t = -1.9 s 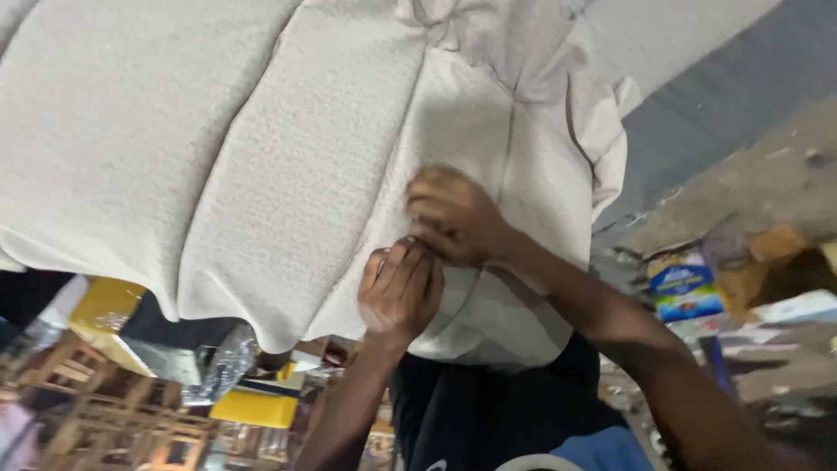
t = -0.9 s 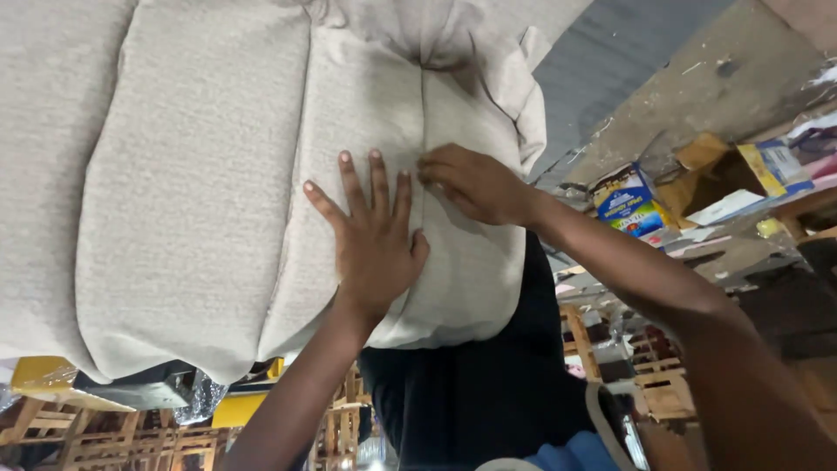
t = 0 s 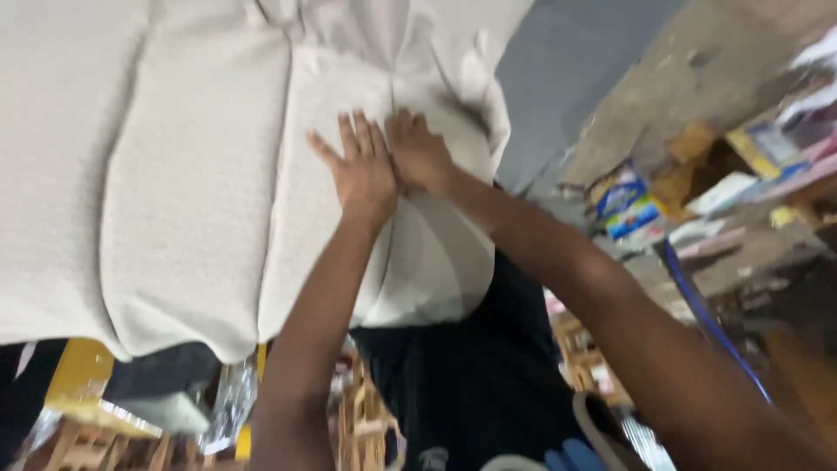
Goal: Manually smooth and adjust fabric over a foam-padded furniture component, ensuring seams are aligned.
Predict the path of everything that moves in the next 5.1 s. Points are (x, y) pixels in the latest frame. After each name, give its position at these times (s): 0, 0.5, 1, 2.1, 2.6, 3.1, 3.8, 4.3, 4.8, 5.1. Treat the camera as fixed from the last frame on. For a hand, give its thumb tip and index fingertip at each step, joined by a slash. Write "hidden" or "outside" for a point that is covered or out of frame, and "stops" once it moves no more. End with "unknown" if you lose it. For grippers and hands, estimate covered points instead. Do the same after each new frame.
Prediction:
beige seamed upholstery fabric cover: (229, 170) (231, 178) (223, 166) (266, 178) (261, 182) (240, 179) (253, 177) (278, 187) (280, 193) (256, 183)
left hand: (385, 164)/(371, 128) (377, 162)/(370, 122) (394, 155)/(371, 121) (406, 194)/(394, 155) (437, 247)/(417, 199) (388, 233)/(367, 187) (403, 295)/(391, 269) (489, 264)/(440, 206) (473, 286)/(437, 252) (392, 291)/(332, 310)
right hand: (396, 164)/(397, 126) (389, 162)/(404, 130) (394, 155)/(398, 147) (417, 178)/(411, 168) (426, 195)/(417, 191) (418, 209)/(411, 199) (391, 197)/(404, 151) (453, 212)/(436, 187) (436, 181)/(423, 165) (431, 187)/(412, 179)

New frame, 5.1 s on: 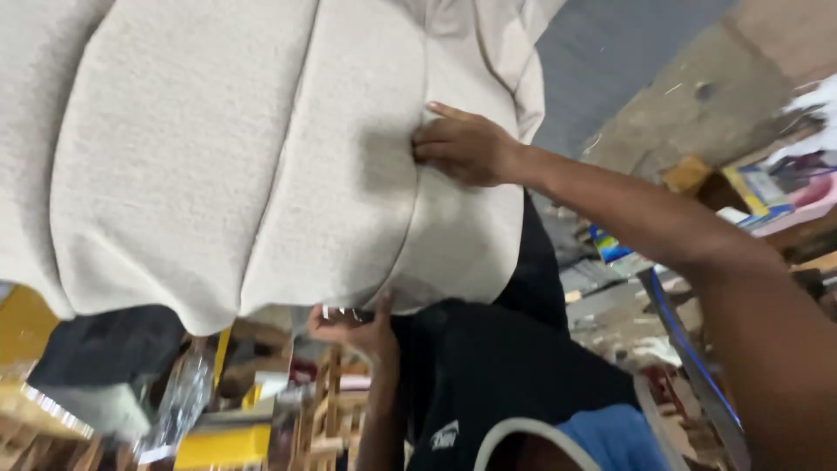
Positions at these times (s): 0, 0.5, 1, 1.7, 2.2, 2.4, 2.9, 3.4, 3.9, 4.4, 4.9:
beige seamed upholstery fabric cover: (242, 150) (248, 152) (227, 63) (274, 60) (145, 17) outside outside (65, 158) (134, 115) outside outside
left hand: (381, 290)/(313, 306) (379, 299)/(353, 278) (338, 212)/(342, 204) (325, 212)/(260, 193) (391, 227)/(354, 166) (398, 219)/(332, 136) (338, 245)/(277, 168) (258, 272)/(193, 257) (277, 259)/(286, 248) (81, 356)/outside (190, 257)/(142, 226)
right hand: (434, 175)/(414, 164) (436, 187)/(435, 179) (413, 204)/(395, 165) (350, 162)/(431, 97) (390, 188)/(374, 117) (383, 159)/(361, 95) (335, 196)/(288, 123) (325, 316)/(269, 286) outside (197, 267)/(147, 181) (113, 243)/outside

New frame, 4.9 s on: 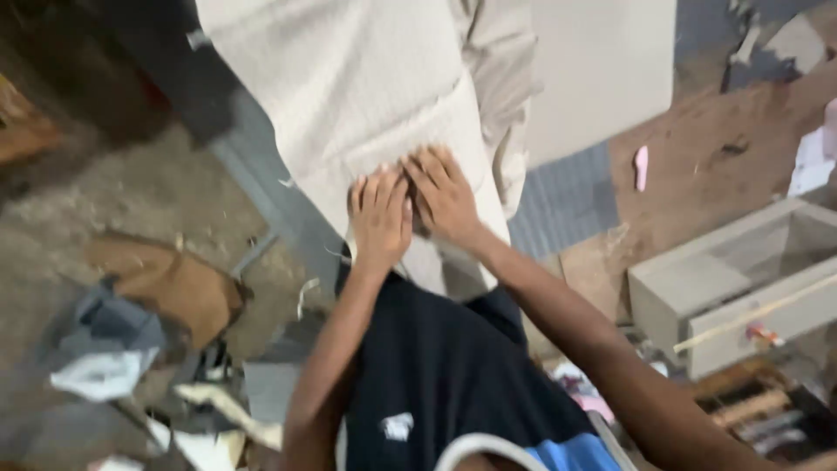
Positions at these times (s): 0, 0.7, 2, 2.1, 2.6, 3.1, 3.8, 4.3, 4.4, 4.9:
beige seamed upholstery fabric cover: (366, 105) (383, 116) (328, 43) (328, 32) (370, 54) (406, 54) (430, 100) (442, 107) (470, 92) (498, 77)
left hand: (407, 215)/(404, 190) (409, 192)/(380, 159) (311, 89)/(308, 89) (323, 75)/(317, 75) (317, 101)/(305, 104) (372, 128)/(363, 134) (398, 211)/(393, 214) (375, 266)/(360, 264) (412, 260)/(389, 265) (555, 137)/(547, 112)
right hand: (414, 190)/(406, 161) (403, 206)/(392, 164) (360, 101)/(341, 65) (364, 101)/(344, 67) (355, 99)/(332, 66) (444, 105)/(426, 76) (557, 140)/(542, 135) (567, 127)/(550, 134) (575, 132)/(558, 138) (543, 111)/(534, 122)

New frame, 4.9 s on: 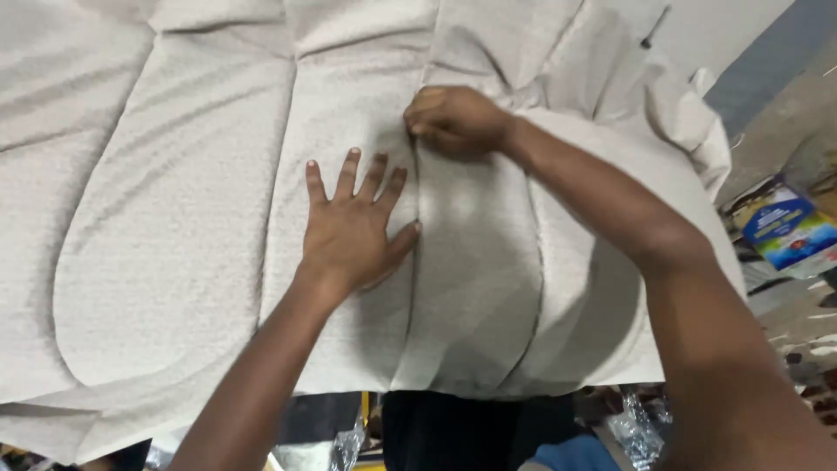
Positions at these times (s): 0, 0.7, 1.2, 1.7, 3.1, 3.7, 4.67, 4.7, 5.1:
beige seamed upholstery fabric cover: (301, 203) (280, 189) (298, 184) (283, 200) (302, 241) (285, 226) (277, 219) (280, 222) (286, 203)
left hand: (416, 229)/(398, 172) (396, 183)/(379, 128) (382, 142)/(380, 97) (386, 113)/(376, 87) (409, 268)/(386, 217) (388, 277)/(362, 230) (415, 315)/(392, 251) (413, 310)/(391, 243) (440, 243)/(410, 150)
right hand: (415, 125)/(423, 129) (402, 156)/(398, 145) (409, 122)/(405, 112) (424, 128)/(409, 100) (430, 258)/(418, 245) (427, 210)/(415, 200) (414, 225)/(417, 181) (416, 244)/(420, 197) (406, 163)/(408, 129)

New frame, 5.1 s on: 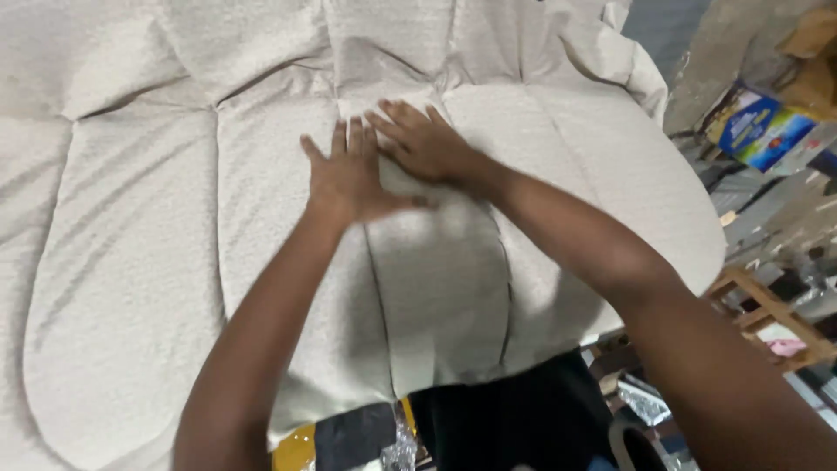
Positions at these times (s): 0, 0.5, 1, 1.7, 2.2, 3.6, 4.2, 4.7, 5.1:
beige seamed upholstery fabric cover: (275, 222) (259, 225) (245, 247) (262, 241) (282, 248) (355, 255) (361, 232) (348, 217) (339, 230)
left hand: (435, 212)/(377, 131) (425, 229)/(384, 122) (402, 209)/(396, 167) (424, 228)/(413, 184) (440, 244)/(435, 186) (607, 335)/(537, 256) (614, 310)/(568, 230) (574, 240)/(509, 163) (552, 203)/(492, 139)
right hand: (379, 146)/(371, 113) (388, 168)/(387, 133) (387, 188)/(386, 165) (443, 171)/(425, 167) (444, 173)/(435, 160) (509, 214)/(501, 179) (533, 209)/(526, 174) (519, 191)/(514, 165) (480, 151)/(476, 128)

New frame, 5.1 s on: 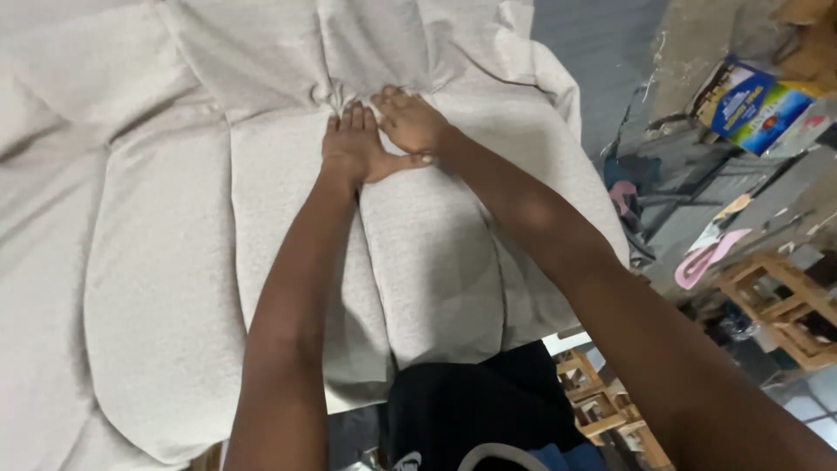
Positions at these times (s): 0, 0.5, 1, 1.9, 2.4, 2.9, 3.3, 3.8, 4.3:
beige seamed upholstery fabric cover: (222, 229) (220, 217) (234, 235) (240, 259) (253, 255) (259, 255) (243, 247) (160, 311) (93, 328)
left hand: (433, 171)/(374, 109) (382, 126)/(369, 93) (368, 126)/(359, 93) (458, 318)/(420, 301) (465, 344)/(439, 326) (447, 322)/(444, 315) (440, 317)/(442, 307) (397, 352)/(381, 344) (210, 322)/(184, 276)
right hand: (380, 123)/(376, 98) (398, 126)/(394, 98) (392, 156)/(381, 129) (399, 242)/(373, 235) (406, 226)/(395, 218) (431, 310)/(425, 303) (391, 228)/(384, 215) (406, 393)/(399, 388) (213, 300)/(202, 254)

